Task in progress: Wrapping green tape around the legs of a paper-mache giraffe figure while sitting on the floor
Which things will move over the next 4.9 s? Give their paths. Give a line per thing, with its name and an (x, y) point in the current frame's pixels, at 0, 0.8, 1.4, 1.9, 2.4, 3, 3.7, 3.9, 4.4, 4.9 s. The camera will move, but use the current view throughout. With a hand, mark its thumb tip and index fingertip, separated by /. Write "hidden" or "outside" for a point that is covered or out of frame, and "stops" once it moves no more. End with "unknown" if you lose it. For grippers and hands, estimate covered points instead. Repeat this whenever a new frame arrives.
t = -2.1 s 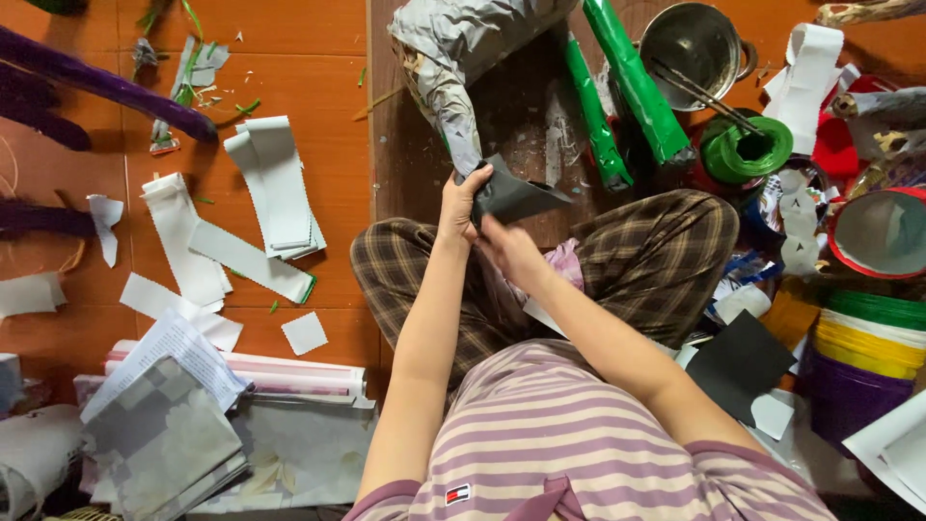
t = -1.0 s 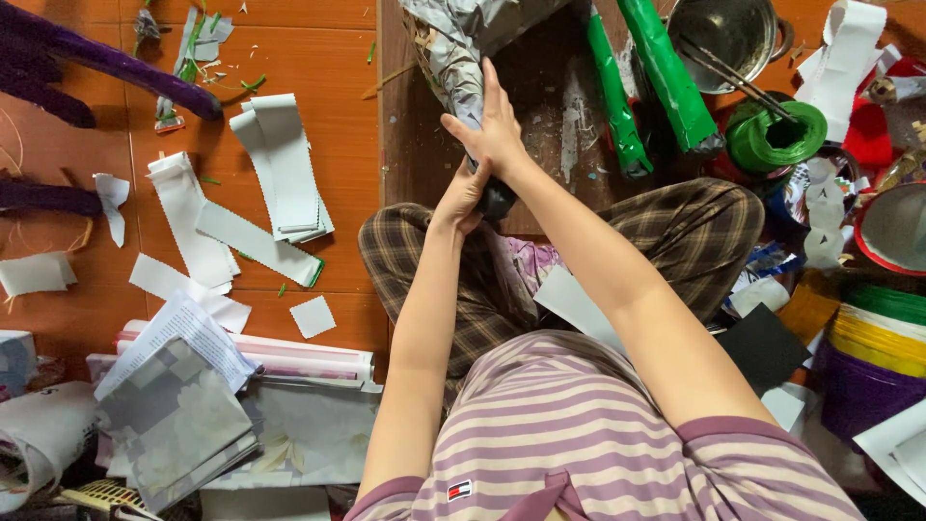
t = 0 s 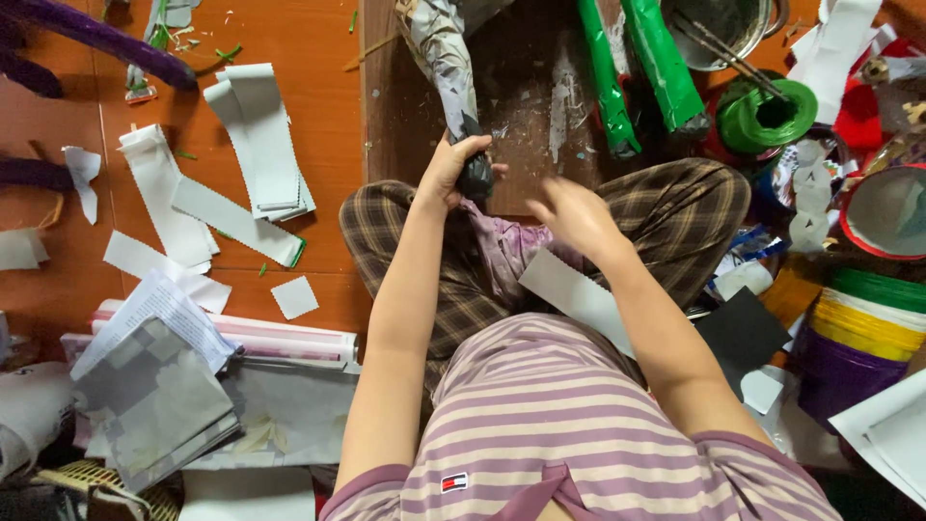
paper-mache giraffe figure with green legs: (463, 9) outside outside outside outside outside outside outside outside outside
black paper piece: (475, 171) (472, 170) (467, 166) (467, 166) (467, 166) (479, 170) (525, 210) (578, 138) (568, 122) (568, 122)
green tape strip with white back: (579, 297) (593, 270) (749, 94) (754, 71) (758, 53) stops
left hand: (492, 139)/(476, 127) (475, 117)/(434, 104) (378, 187)/(376, 176) (397, 178)/(398, 170) (436, 169)/(420, 155) (449, 180)/(443, 160) (461, 194)/(448, 175) (470, 157)/(455, 131) (498, 190)/(466, 142) (249, 302)/(242, 303)
right hand: (527, 208)/(540, 188) (597, 246)/(597, 247) (795, 12)/outside (681, 13)/outside (673, 7)/outside (517, 185)/(524, 176) (563, 252)/(552, 253) (577, 197)/(569, 188) (472, 132)/(481, 108) (489, 111)/(469, 119)

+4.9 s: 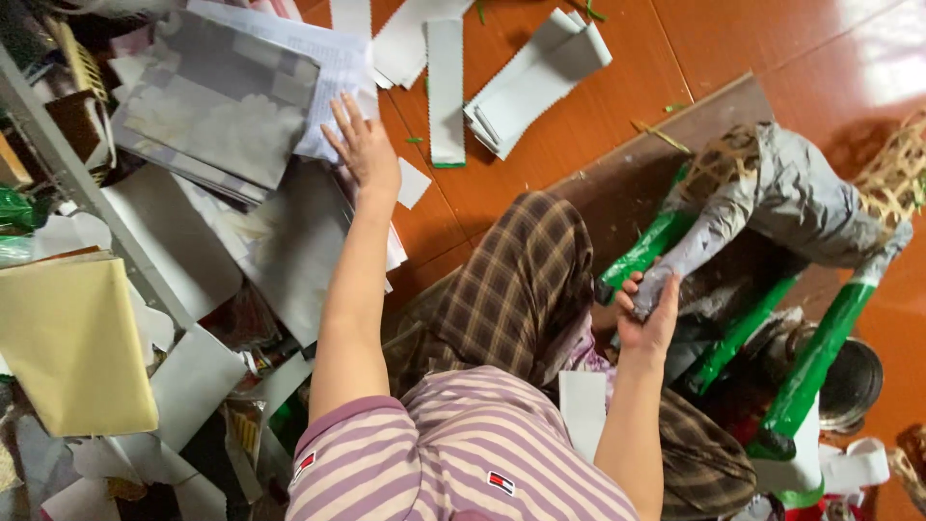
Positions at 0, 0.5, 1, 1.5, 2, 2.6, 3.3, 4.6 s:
stack of printed pages: (326, 80) (392, 73) (291, 85) (568, 272) (587, 287) (602, 257) (585, 253) (565, 256)
folded gray floral paper: (217, 101) (217, 101) (217, 101) (217, 101) (287, 79) (247, 89) (306, 77) (306, 77)
left hand: (377, 126)/(372, 119) (397, 137)/(408, 131) (239, 124)/(250, 116) (506, 331)/(511, 340) (337, 137)/(333, 95) (367, 157)/(327, 98) (523, 197)/(542, 160) (510, 183)/(508, 170)
right hand: (683, 276)/(660, 260) (617, 307)/(620, 312) (596, 293)/(591, 299) (607, 289)/(571, 289) (647, 288)/(616, 293) (643, 418)/(606, 361) (558, 272)/(588, 228) (516, 284)/(506, 264)

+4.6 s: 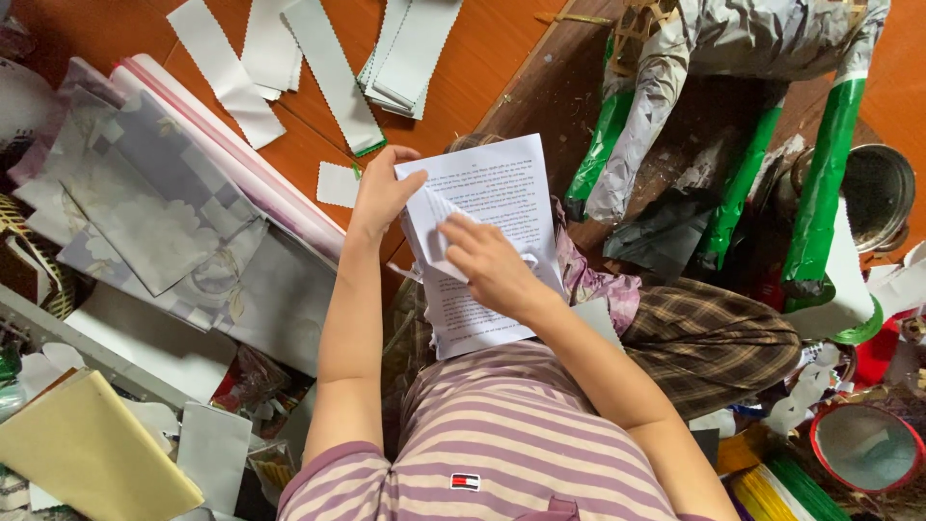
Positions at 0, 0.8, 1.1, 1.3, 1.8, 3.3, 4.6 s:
stack of printed pages: (485, 239) (480, 209) (492, 235) (487, 232) (440, 178) (258, 240) (258, 240)
torn printed paper piece: hidden hidden hidden hidden (507, 326) (611, 248) (492, 307)
left hand: (424, 175)/(418, 161) (406, 158)/(408, 149) (431, 163)/(433, 156) (432, 166)/(433, 160) (353, 154)/(351, 148) (411, 166)/(389, 121) (512, 248)/(498, 242)
right hand: (474, 270)/(452, 258) (537, 314)/(530, 313) (472, 283)/(447, 216) (465, 235)/(452, 196) (495, 355)/(486, 322) (666, 237)/(654, 227) (536, 266)/(531, 249)

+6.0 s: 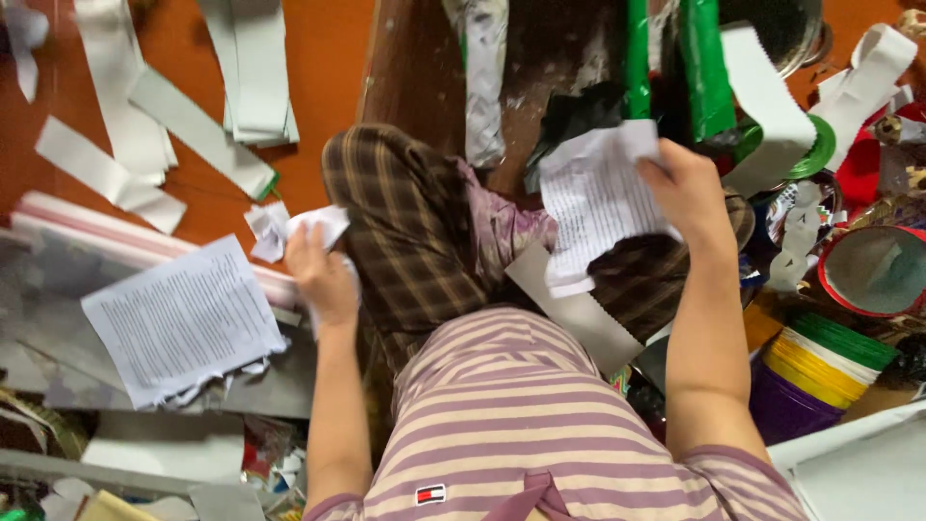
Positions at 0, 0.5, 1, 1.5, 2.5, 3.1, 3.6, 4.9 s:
black paper piece: (576, 123) (576, 123) (576, 227) (543, 253) (497, 263) (493, 227) (496, 232) (508, 168)
torn printed paper piece: (600, 195) (554, 171) (595, 255) (580, 291) (516, 210) (531, 167) (532, 175) (558, 141)
crumpled printed half page: (318, 239) (282, 284) stops
left hand: (331, 249)/(323, 223) (415, 234)/(417, 216) (555, 259)/(530, 166) (521, 266)/(528, 244) (468, 210)/(476, 213) (461, 165)/(488, 172) (457, 170)/(485, 176) (509, 154)/(507, 155)
right hand: (629, 168)/(641, 169) (558, 138)/(566, 133) (633, 239)/(605, 234) (577, 253)/(566, 250) (559, 191)/(575, 157) (653, 140)/(637, 128) (562, 206)/(566, 203) (522, 156)/(530, 147)

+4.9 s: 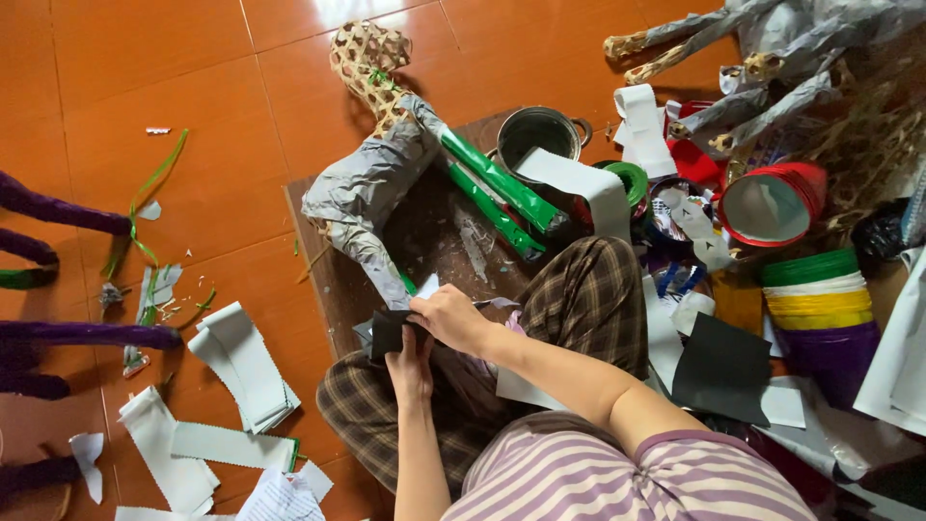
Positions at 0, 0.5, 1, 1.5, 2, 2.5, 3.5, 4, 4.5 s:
paper-mache giraffe figure with green legs: (373, 177) (372, 186) (374, 184) (381, 188) (352, 210) (339, 213) (355, 191) (368, 189) (368, 191)
black paper piece: (394, 333) (411, 322) (422, 325) (444, 320) (433, 321) (412, 323) (409, 331) (406, 325) (399, 323)
torn printed paper piece: (427, 289) (419, 283) (423, 286) (426, 290) (468, 301) (444, 285) hidden hidden hidden
left hand: (403, 320)/(407, 320) (387, 307)/(396, 310) (411, 303)/(396, 299) (415, 302)/(410, 300) (404, 306)/(399, 307) (397, 302)/(393, 305) (391, 303)/(396, 298) (404, 300)/(401, 299) (405, 305)/(398, 307)
right hand: (408, 316)/(409, 307) (405, 311)/(414, 309) (411, 308)/(416, 314) (437, 288)/(434, 288) (440, 372)/(437, 357) (395, 312)/(404, 304) (357, 276)/(366, 246) (354, 270)/(358, 233) (400, 295)/(401, 268)

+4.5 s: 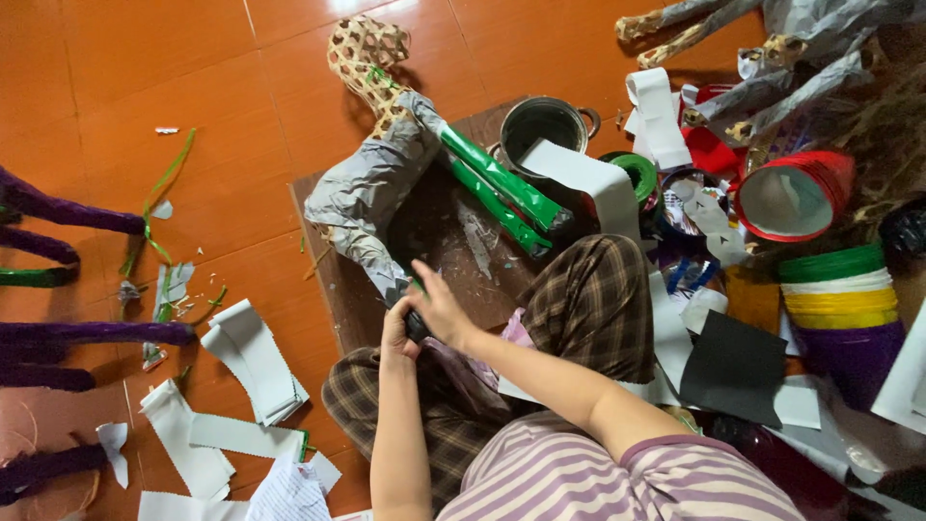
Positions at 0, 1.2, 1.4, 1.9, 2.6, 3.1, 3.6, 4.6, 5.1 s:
paper-mache giraffe figure with green legs: (372, 179) (372, 168) (373, 170) (382, 167) (379, 166) (376, 171) (379, 168) (380, 185) (365, 197)
black paper piece: (411, 316) (409, 318) (410, 313) (415, 312) (416, 312) (414, 313) (427, 300) hidden hidden
green tape strip with white back: (590, 177) (554, 174) (553, 175) (552, 166) (551, 188) (556, 186) (540, 215) (502, 250) (496, 251)
left hand: (416, 295)/(410, 296) (415, 294)/(415, 302) (416, 292)/(416, 300) (416, 291)/(415, 278) (417, 291)/(416, 278) (416, 294)/(421, 292) (430, 281)/(424, 282) (404, 279)/(427, 295) (409, 307)/(408, 305)
right hand: (409, 289)/(410, 260) (550, 156)/(566, 140) (552, 153)/(565, 136) (555, 131)/(554, 133) (526, 161)/(519, 164) (537, 151)/(523, 147) (498, 230)/(477, 213) (432, 304)/(409, 292) (440, 306)/(423, 296)

